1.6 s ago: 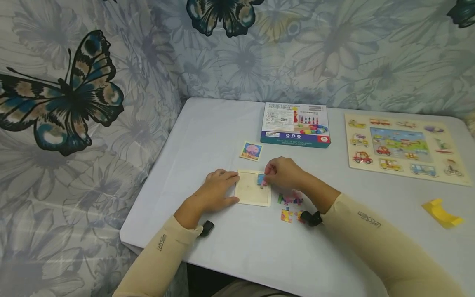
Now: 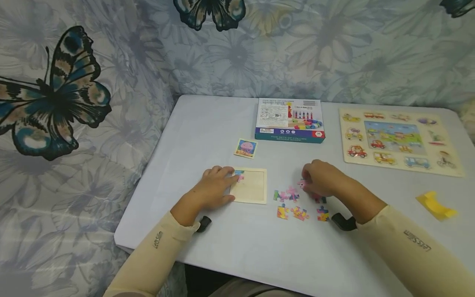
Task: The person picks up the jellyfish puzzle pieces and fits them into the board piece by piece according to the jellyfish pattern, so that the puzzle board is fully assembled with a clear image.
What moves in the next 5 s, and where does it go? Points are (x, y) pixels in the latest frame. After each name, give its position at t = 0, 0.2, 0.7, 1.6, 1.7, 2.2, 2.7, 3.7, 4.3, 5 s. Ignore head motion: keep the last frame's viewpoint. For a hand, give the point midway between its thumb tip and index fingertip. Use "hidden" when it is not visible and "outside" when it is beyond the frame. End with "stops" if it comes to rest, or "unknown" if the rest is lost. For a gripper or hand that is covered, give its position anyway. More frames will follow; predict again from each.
pink jellyfish head puzzle piece: (303, 184) (302, 183) (251, 175) stops
blue and pink upper-right corner puzzle piece: (318, 187) (318, 187) (318, 187) (318, 187) (318, 187) (318, 186) (285, 182) (259, 176) stops
green and pink edge puzzle piece: (279, 196) (279, 196) (279, 196) (279, 196) (279, 196) (279, 196) (279, 196) (279, 196) (278, 195) (239, 185)
left hand: (244, 188) (245, 187) (245, 187) (249, 185) (249, 186) (253, 185) (256, 187) (260, 188) (255, 185) (244, 183)
right hand: (307, 185) (308, 183) (260, 174) (277, 172) (290, 176) (321, 190) (292, 177) (265, 172) (285, 199) (249, 184)

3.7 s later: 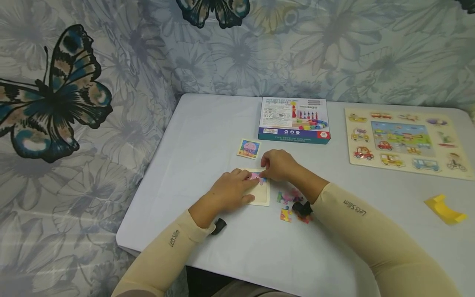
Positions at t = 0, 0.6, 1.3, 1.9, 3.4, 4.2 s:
green and pink edge puzzle piece: (282, 197) (281, 197) (242, 186) stops
pink center puzzle piece: (295, 196) (295, 196) (295, 196) (295, 196) (295, 196) (270, 189)
left hand: (263, 190) (258, 186) (247, 184) (248, 179) (248, 177) (256, 181)
right hand: (269, 174) (289, 201) (252, 186) (252, 180) (295, 185) (278, 186)

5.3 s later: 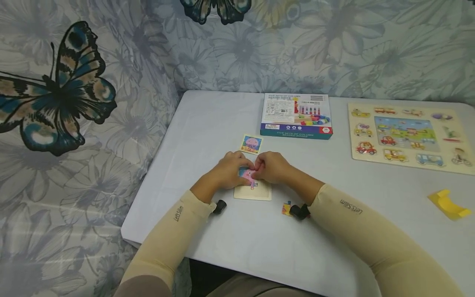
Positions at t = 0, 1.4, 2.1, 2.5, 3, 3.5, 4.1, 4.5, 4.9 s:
pink and dark blue edge puzzle piece: hidden (296, 189) (261, 181) stops
yellow corner puzzle piece: (286, 209) (286, 209) (286, 209) (286, 209) (287, 207) (266, 196) (241, 190) stops
left hand: (259, 178) (265, 180) (265, 177) (266, 177) (266, 174) (251, 170) stops
right hand: (263, 174) (303, 190) (270, 179) (273, 176) (291, 207) (271, 200) (247, 195) (251, 195) (256, 193)

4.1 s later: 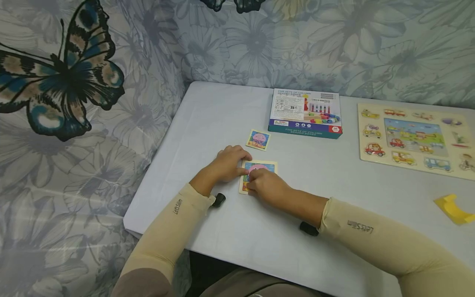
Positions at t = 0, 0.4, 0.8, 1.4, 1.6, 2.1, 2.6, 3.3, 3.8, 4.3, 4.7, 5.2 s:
orange and pink edge puzzle piece: hidden hidden hidden (310, 207) (308, 206) (283, 197) (255, 187) (257, 187) stops
yellow and purple corner puzzle piece: hidden hidden hidden hidden hidden hidden hidden hidden hidden hidden (336, 209) (286, 195)
left hand: (257, 166) (257, 167) (257, 167) (262, 184) (262, 184) (261, 183) (260, 182) (264, 182) (264, 183) (264, 182) (270, 182) (273, 185)
right hand: (255, 192) (258, 192) (264, 190) (318, 212) (314, 211) (287, 199) (260, 190) (268, 194) (273, 197) (300, 198) (341, 212) (294, 200)

